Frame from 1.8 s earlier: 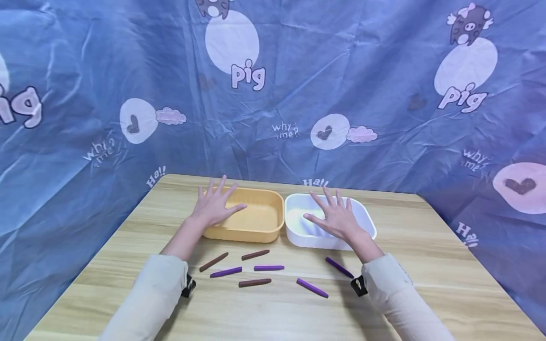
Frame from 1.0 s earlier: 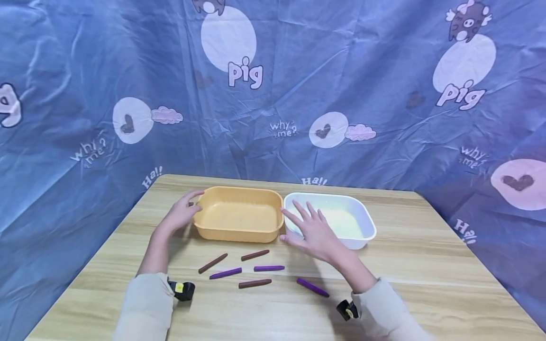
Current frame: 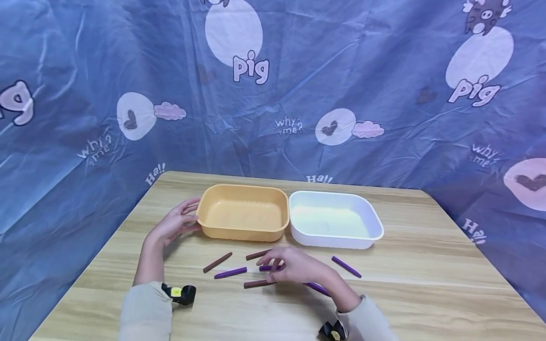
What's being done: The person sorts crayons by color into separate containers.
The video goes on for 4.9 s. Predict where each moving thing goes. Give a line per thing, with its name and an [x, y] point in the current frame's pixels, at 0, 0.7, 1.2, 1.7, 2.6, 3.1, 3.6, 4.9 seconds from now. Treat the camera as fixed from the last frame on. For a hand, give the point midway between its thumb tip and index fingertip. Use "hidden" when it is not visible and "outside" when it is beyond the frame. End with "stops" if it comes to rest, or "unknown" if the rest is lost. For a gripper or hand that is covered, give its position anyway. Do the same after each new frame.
brown crayon: [260, 283] [260, 284] [261, 274] [254, 245] [246, 206] [242, 199] [242, 200] [248, 207]
right hand: [268, 276] [273, 285] [273, 274] [269, 246] [259, 208] [254, 201] stops

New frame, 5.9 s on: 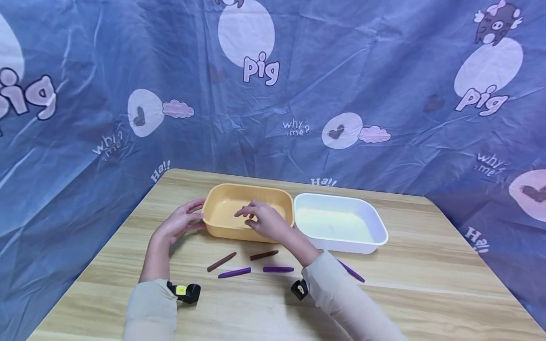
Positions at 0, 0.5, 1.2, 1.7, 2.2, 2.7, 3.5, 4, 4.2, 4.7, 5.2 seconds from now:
brown crayon: [222, 261] [222, 261] [221, 261] [221, 261] [222, 256] [225, 244] [244, 215] [251, 208] [250, 206] [253, 207] [253, 212]
right hand: [244, 221] [232, 245] [230, 263] [230, 262] [231, 258] [235, 244] [254, 216] [260, 209] stops

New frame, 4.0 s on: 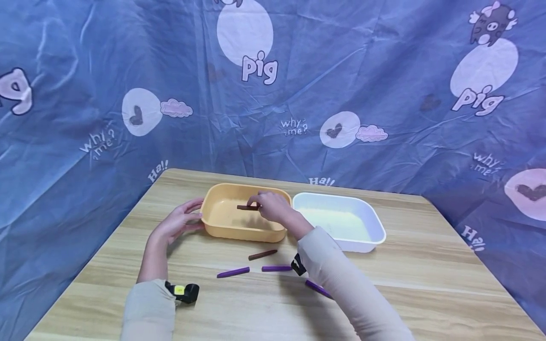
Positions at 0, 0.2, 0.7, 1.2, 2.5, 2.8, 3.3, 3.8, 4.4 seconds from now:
right hand: [259, 208] [259, 207] [259, 208] [261, 211] [262, 211] [264, 222] [269, 241] [269, 253] [266, 254]

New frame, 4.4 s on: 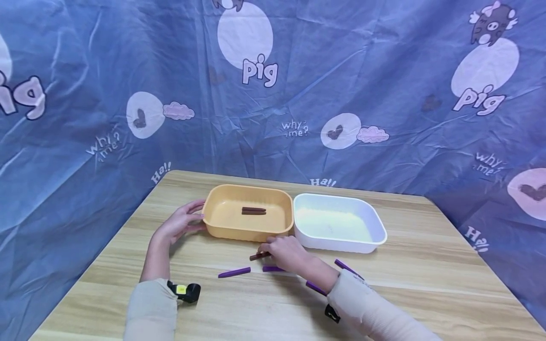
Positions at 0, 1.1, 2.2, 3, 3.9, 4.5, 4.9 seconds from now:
brown crayon: [263, 255] [260, 248] [254, 209] [253, 207] [252, 215] stops
right hand: [268, 256] [268, 247] [264, 211] [260, 209] [259, 215] [268, 204] [289, 198]

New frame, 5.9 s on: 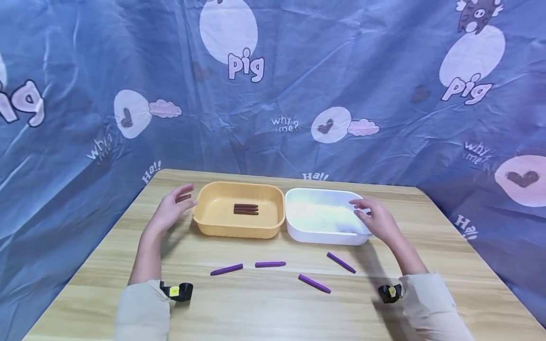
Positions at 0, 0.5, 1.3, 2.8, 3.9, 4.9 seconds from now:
purple crayon: [227, 269] [227, 269] [227, 269] [257, 255] [299, 221] [320, 210]
left hand: [197, 195] [222, 212] [233, 268] [260, 259] [302, 223] [323, 210]
right hand: [361, 209] [378, 208] stops

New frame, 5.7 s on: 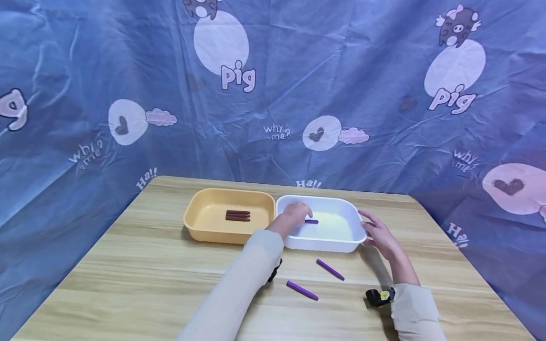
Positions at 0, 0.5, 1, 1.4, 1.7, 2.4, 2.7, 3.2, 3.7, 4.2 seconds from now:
purple crayon: [262, 270] [262, 270] [262, 270] [262, 270] [262, 270] [262, 270] [264, 270] [276, 261] [287, 246] [293, 234]
left hand: [313, 218] [313, 216] [294, 237] [275, 255] [269, 266] [263, 274] [265, 273] [278, 263] [288, 248] [295, 236]

